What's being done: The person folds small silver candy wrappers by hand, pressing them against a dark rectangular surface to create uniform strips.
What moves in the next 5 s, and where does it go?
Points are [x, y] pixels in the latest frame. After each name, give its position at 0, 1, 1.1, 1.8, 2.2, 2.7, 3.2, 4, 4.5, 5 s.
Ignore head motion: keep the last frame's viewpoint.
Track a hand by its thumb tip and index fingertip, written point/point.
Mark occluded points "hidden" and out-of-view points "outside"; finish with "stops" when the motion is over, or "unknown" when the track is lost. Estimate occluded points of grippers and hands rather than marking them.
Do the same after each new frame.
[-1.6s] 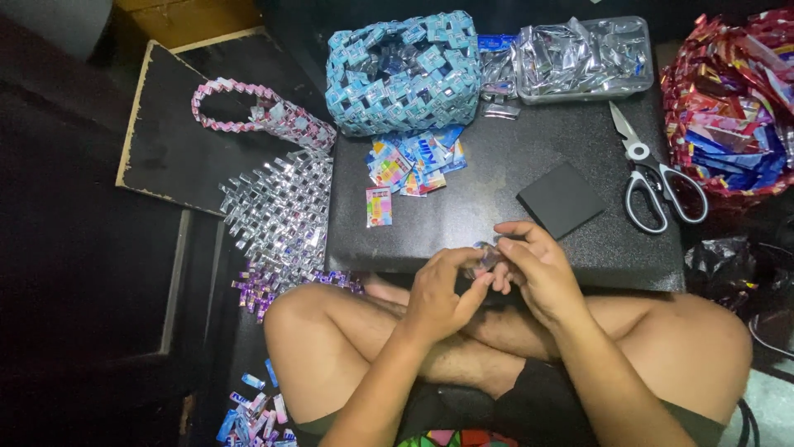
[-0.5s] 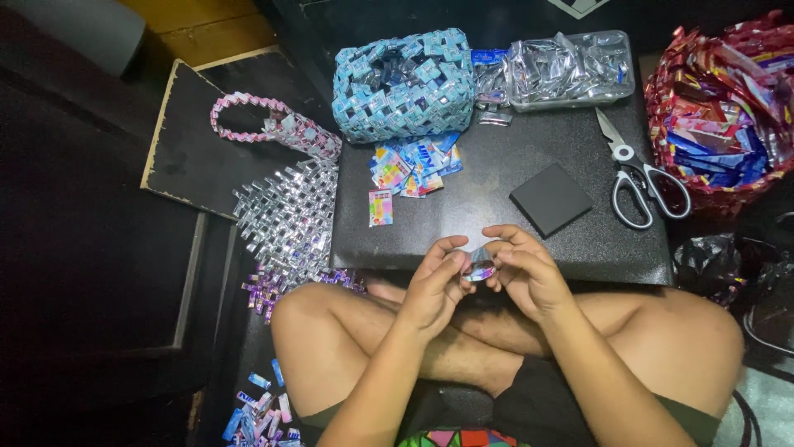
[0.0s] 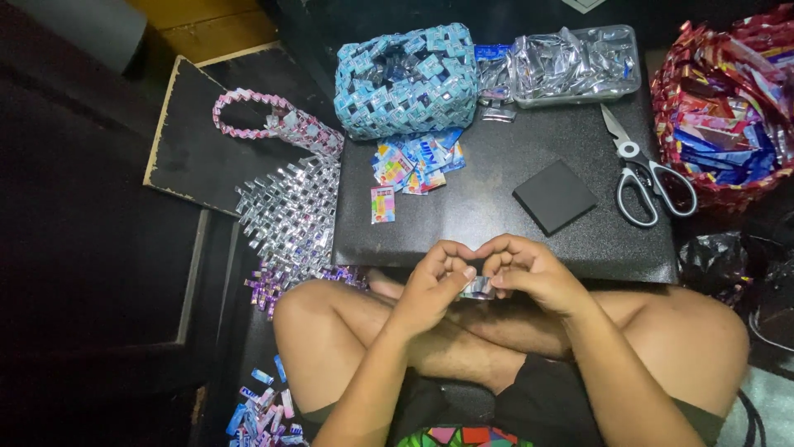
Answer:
silver candy wrapper: [478, 288] [492, 281] [496, 279] [493, 267] [494, 270] [498, 274] [498, 275] [510, 259] [491, 258] [472, 256]
left hand: [469, 272]/[470, 255] [486, 308]/[460, 302] [494, 307]/[465, 304] [477, 274]/[471, 282] [498, 289]/[478, 295] [473, 274]/[465, 266] [489, 278]/[488, 271] [507, 284]/[497, 270] [476, 258]/[483, 245] [462, 246]/[465, 239]
right hand: [494, 279]/[480, 256] [502, 267]/[509, 249] [507, 259]/[500, 249] [512, 254]/[503, 236] [506, 257]/[496, 248] [497, 255]/[504, 257] [494, 253]/[497, 254] [525, 250]/[519, 244] [511, 252]/[504, 258] [482, 252]/[479, 254]

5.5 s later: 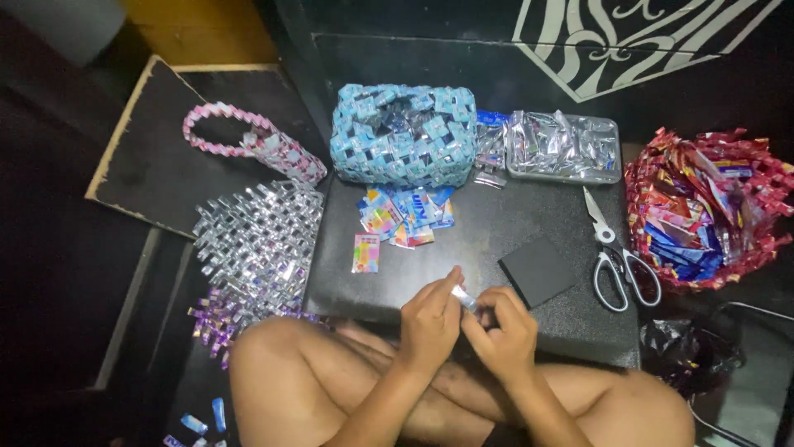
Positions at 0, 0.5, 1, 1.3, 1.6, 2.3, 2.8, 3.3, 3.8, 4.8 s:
silver candy wrapper: [463, 298] [485, 257] [497, 253] [492, 248] [486, 251] [494, 258] [482, 254] [468, 255] [471, 260] [485, 265]
left hand: [451, 298]/[458, 270] [477, 279]/[470, 267] [500, 268]/[482, 271] [490, 260]/[479, 269] [491, 264]/[478, 268] [494, 278]/[486, 276] [469, 256]/[472, 244] [452, 247]/[464, 231] [461, 250]/[470, 240] [471, 274]/[457, 256]
right hand: [471, 315]/[476, 307] [499, 244]/[491, 242] [504, 237]/[497, 240] [499, 235]/[493, 226] [496, 240]/[484, 226] [502, 243]/[498, 247] [492, 250]/[491, 247] [466, 267]/[474, 271] [466, 268]/[472, 271] [486, 274]/[490, 266]

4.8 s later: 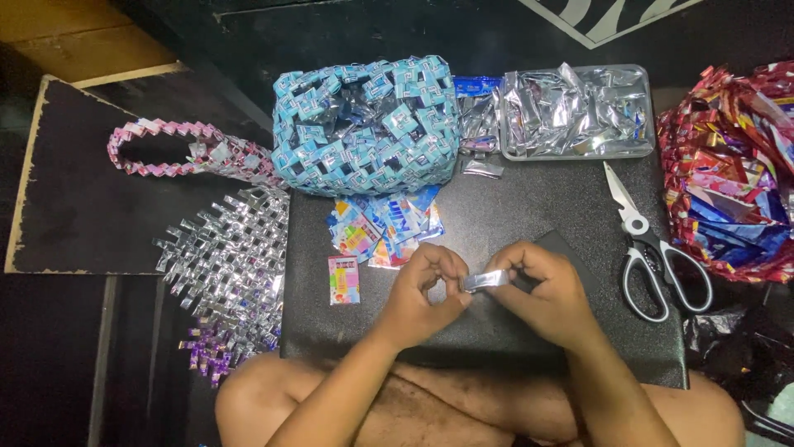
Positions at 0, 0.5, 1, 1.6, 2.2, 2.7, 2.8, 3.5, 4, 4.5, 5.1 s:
silver candy wrapper: [488, 281] [481, 277] [472, 278] [484, 271] [479, 278] hidden hidden hidden [483, 267] [479, 280] [482, 290]
flat black square box: [552, 266] [552, 266] [552, 266] [552, 266] [555, 264] [511, 270] [510, 269] [509, 258] [553, 239] stops
left hand: [471, 294]/[452, 275] [463, 283]/[443, 290] [452, 271]/[453, 270] [466, 288]/[466, 288] [469, 299]/[465, 299] [477, 295]/[474, 290] [478, 294]/[477, 289] [478, 290]/[475, 288] [473, 286]/[468, 288] [479, 291]/[478, 276] [469, 285]/[481, 283]
right hand: [490, 290]/[494, 282] [489, 272]/[492, 274] [480, 284]/[481, 273] [507, 264]/[494, 258] [541, 271]/[560, 240] [491, 303]/[492, 266] [492, 301]/[492, 270] [492, 292]/[490, 259] [525, 246]/[536, 225] [492, 279]/[489, 267] [488, 288]/[492, 291]

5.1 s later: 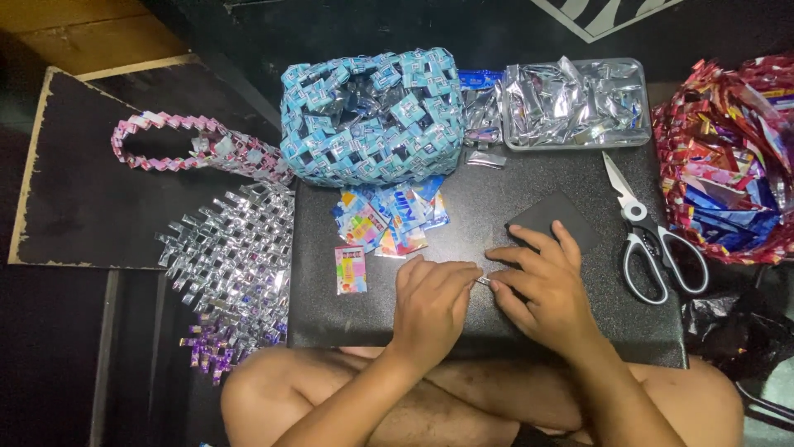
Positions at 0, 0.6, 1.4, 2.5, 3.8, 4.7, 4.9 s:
left hand: [470, 275]/[482, 273] [464, 280]/[482, 279] [466, 280]/[482, 278] [468, 278]/[473, 278] [453, 290]/[459, 296] [460, 291]/[465, 295] [458, 295]/[462, 301]
right hand: [489, 279]/[492, 282] [489, 282]/[495, 286] [491, 281]/[495, 286] [491, 283]/[494, 285] [487, 292]/[498, 300] [487, 291]/[489, 293] [491, 287]/[492, 290]

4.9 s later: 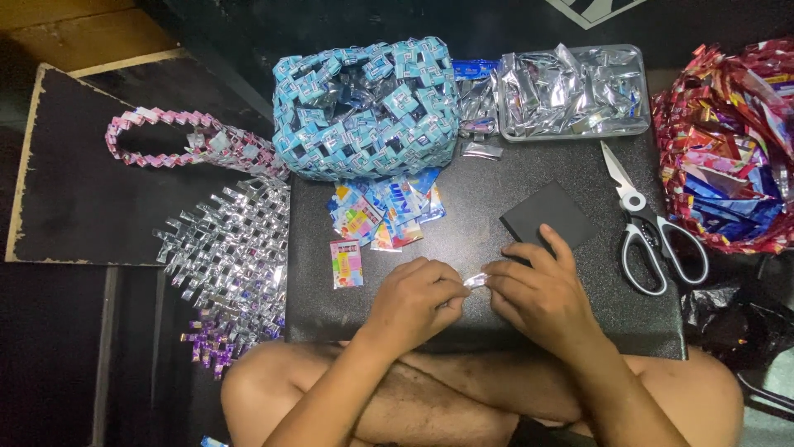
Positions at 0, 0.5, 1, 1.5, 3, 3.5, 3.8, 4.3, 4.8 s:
silver candy wrapper: [475, 281] [473, 262] [472, 262] [443, 248] hidden [491, 173] stops
flat black square box: [547, 220] [547, 220] [512, 230] [532, 216] hidden [601, 446] stops
left hand: [456, 289]/[461, 296] [458, 284]/[463, 279] [457, 276]/[464, 278] [457, 276]/[448, 271] [446, 281]/[445, 265] [468, 292]/[456, 284] [459, 304]/[448, 305] [455, 302]/[441, 305] [479, 379]/[461, 363]
right hand: [490, 281]/[491, 284] [527, 255]/[558, 205] [492, 264]/[495, 240] [512, 244]/[528, 211] [484, 219]/[494, 221] [501, 259]/[514, 263] [454, 328]/[469, 322] [457, 313]/[474, 311] [500, 396]/[502, 369]

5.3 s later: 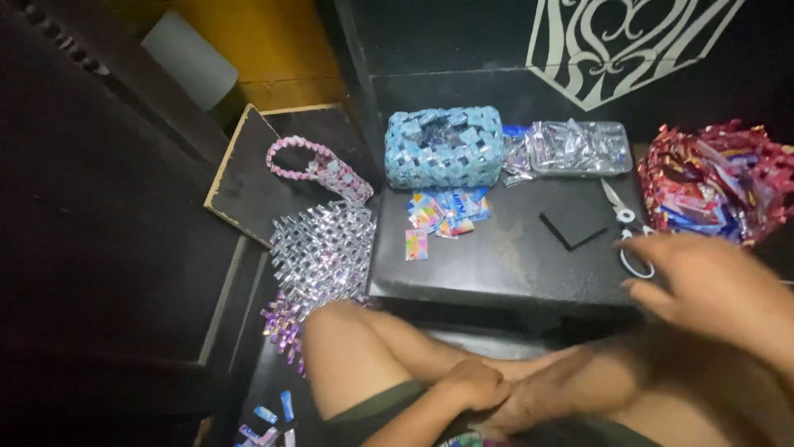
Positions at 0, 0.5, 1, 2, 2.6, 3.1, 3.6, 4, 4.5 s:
pink multicolored candy wrapper: [417, 245] [417, 245] [433, 234] [510, 233] [527, 221] [520, 222] [528, 226] [528, 231] [536, 230]
left hand: [507, 385]/[487, 391] [441, 291]/[436, 288] [428, 258]/[409, 248] [494, 233]/[493, 254] [519, 257]/[499, 234] [508, 257]/[506, 225] [505, 249]/[513, 245] [502, 250]/[507, 263] [513, 251]/[513, 263]
right hand: [643, 291]/[633, 242] [564, 262]/[582, 230] [563, 261]/[574, 232] [515, 268]/[506, 242] [525, 246]/[533, 231] [513, 248]/[512, 244] [526, 250]/[524, 269] [527, 250]/[524, 266] [528, 247]/[524, 235]

